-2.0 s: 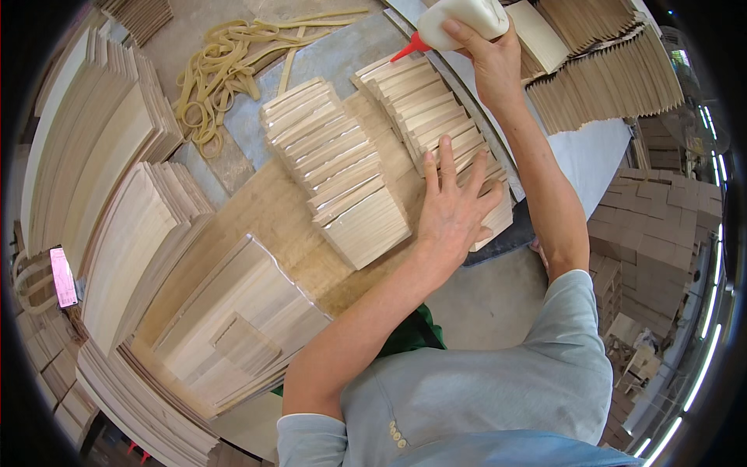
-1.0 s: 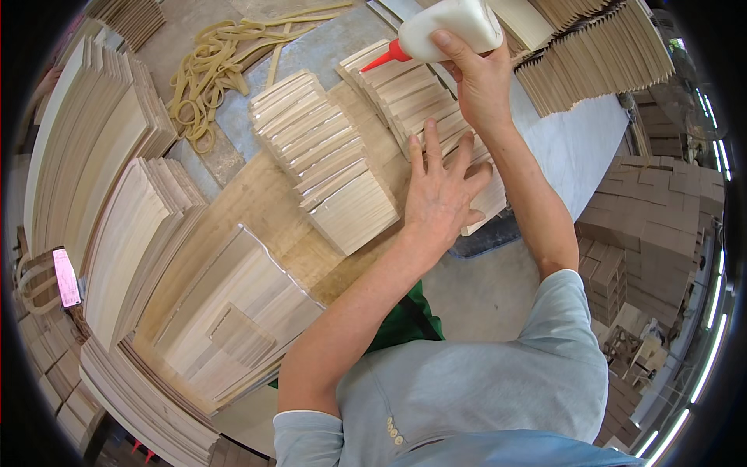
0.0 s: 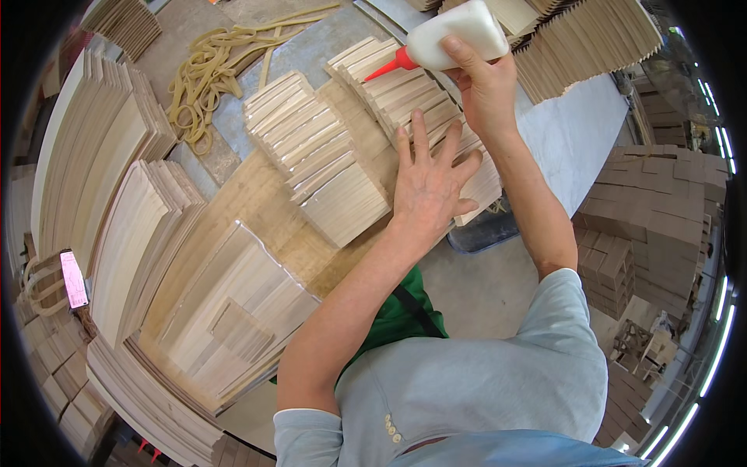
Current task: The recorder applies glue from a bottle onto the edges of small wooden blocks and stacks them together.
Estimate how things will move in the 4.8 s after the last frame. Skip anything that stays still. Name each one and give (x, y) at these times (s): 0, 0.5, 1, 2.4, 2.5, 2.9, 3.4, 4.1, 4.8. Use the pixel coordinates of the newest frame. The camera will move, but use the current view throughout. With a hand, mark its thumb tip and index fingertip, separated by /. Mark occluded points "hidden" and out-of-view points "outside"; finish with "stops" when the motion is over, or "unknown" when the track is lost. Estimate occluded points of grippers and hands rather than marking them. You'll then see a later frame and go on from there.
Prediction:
white glue bottle with red nozzle: (451, 37) (463, 35) (492, 46) (503, 74) (493, 74) (476, 74) (519, 65) (493, 92) (540, 86)
left hand: (470, 203)/(479, 153) (470, 203)/(477, 154) (469, 200)/(473, 153) (467, 199)/(475, 154) (467, 201)/(475, 155) (467, 197)/(472, 159) (462, 210)/(472, 169) stops
right hand: (453, 39)/(457, 21) (458, 40)/(475, 17) (492, 47)/(504, 28) (503, 78)/(512, 55) (490, 79)/(502, 56) (470, 83)/(486, 55) (515, 71)/(531, 50) (486, 100)/(501, 72) (536, 93)/(551, 71)

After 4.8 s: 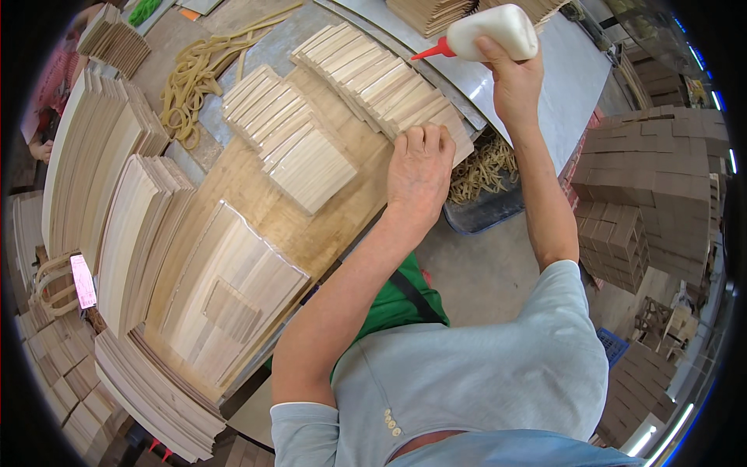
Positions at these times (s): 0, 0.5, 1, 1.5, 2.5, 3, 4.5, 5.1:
white glue bottle with red nozzle: (487, 34) (455, 59) (473, 51) (477, 42) (490, 62) (495, 85) (496, 105) (540, 92)
left hand: (437, 171)/(440, 128) (437, 161)/(439, 129) (438, 172)/(440, 126) (436, 172)/(440, 127) (436, 169)/(438, 132) (435, 170)/(434, 136) stops
right hand: (482, 39)/(497, 19) (452, 67)/(464, 38) (461, 62)/(482, 30) (460, 59)/(486, 22) (480, 72)/(502, 40) (492, 92)/(506, 62) (492, 114)/(506, 79) (536, 98)/(553, 80)

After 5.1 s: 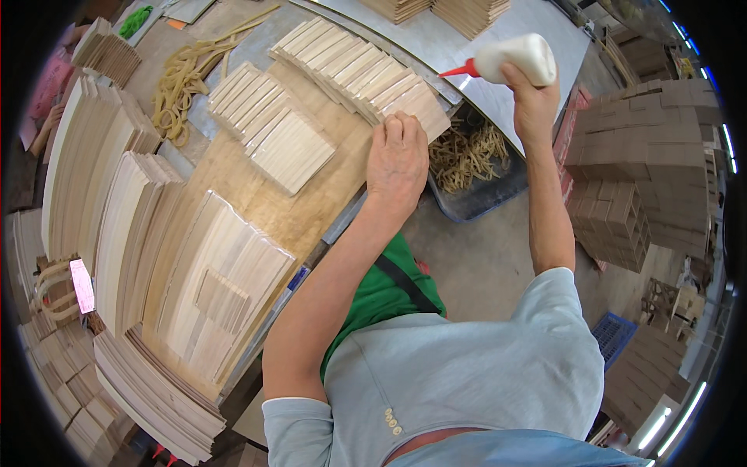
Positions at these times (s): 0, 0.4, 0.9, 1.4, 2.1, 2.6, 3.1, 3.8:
white glue bottle with red nozzle: (510, 61) (549, 92) (480, 37) (196, 94) (182, 138) stops
left hand: (410, 148)/(409, 117) (395, 132)/(395, 101) (411, 206)/(421, 181) (299, 352)/(296, 338) (306, 353)/(302, 350) (341, 369)/(341, 361) (314, 357)/(311, 347) (263, 380)/(260, 371)
right hand: (506, 66)/(523, 49) (564, 90)/(554, 76) (501, 12)/(464, 10) (210, 107)/(195, 100) (167, 149)/(154, 144) (139, 436)/(125, 440) outside (355, 434)/(324, 437)

